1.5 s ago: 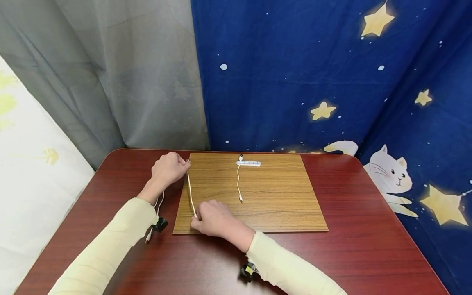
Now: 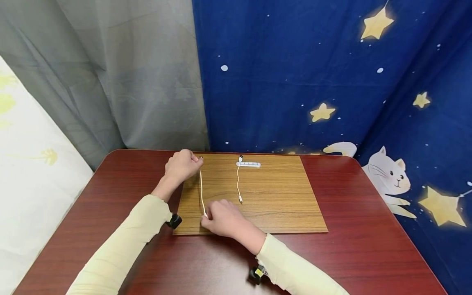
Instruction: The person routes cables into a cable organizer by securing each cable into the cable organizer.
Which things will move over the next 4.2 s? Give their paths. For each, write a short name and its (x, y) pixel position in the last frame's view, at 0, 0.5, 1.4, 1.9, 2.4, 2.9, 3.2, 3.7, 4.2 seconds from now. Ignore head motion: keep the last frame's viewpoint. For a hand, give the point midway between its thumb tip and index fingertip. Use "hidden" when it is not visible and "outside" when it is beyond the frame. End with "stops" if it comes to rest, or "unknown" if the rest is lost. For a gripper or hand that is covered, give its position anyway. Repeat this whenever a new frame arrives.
short white USB cable: (202, 191) (206, 190) (215, 189) (214, 189) (217, 189) (220, 188) (223, 187) (225, 186) (229, 184)
left hand: (192, 165) (198, 163) (208, 163) (209, 164) (212, 164) (217, 163) (219, 163) (219, 162) (223, 161)
right hand: (203, 221) (207, 219) (213, 219) (213, 220) (215, 220) (218, 218) (221, 217) (223, 216) (226, 215)

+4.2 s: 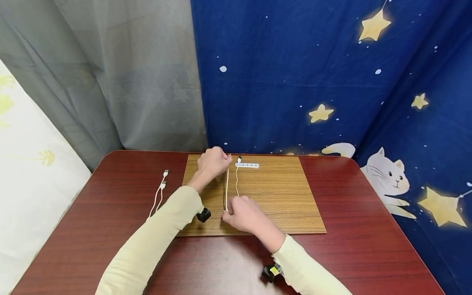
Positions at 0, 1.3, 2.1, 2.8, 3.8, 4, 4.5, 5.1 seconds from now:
short white USB cable: (227, 185) (233, 181) (234, 178) (238, 179) (243, 180) stops
left hand: (221, 162) (227, 157) (231, 153) (236, 155) (238, 158) stops
right hand: (224, 216) (230, 209) (230, 204) (235, 203) (240, 204) stops

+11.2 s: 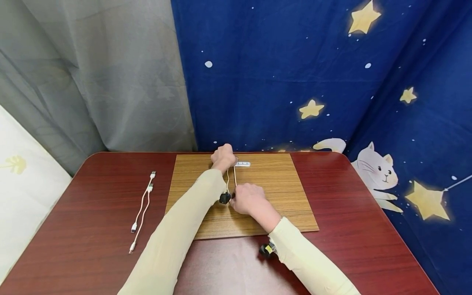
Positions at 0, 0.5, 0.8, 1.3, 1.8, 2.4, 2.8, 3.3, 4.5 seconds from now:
left hand: (229, 159) (229, 159) (230, 158) (229, 158) (224, 156) (217, 157) (210, 159) (193, 166) (153, 176)
right hand: (231, 202) (231, 202) (230, 203) (231, 201) (230, 197) (224, 194) (217, 197) (212, 202) (190, 216)

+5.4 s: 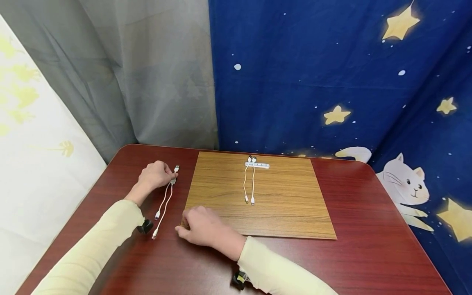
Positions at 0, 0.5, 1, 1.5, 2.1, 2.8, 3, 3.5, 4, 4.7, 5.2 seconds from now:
right hand: (178, 230) (158, 236) (150, 234) (148, 235) (152, 236) (157, 234) (158, 234) (159, 233) stops

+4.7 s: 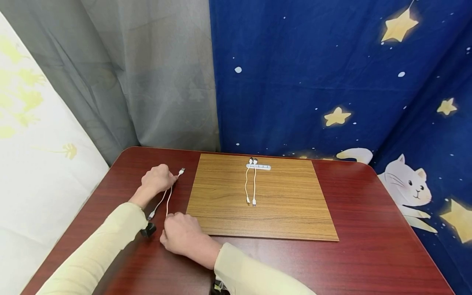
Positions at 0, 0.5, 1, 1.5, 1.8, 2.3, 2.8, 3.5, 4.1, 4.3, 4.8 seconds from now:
short white USB cable: (167, 206) (168, 204) (170, 202) (172, 200) (174, 198) (176, 196) (180, 194) (184, 190) (188, 188) (190, 187) (193, 184)
left hand: (168, 180) (170, 180) (169, 179) (171, 177) (172, 175) (174, 171) (178, 167) (182, 163) (185, 160) (187, 159) (190, 157)
right hand: (165, 232) (164, 233) (167, 232) (169, 229) (172, 228) (176, 226) (180, 224) (184, 222) (188, 220) (190, 219) (195, 216)

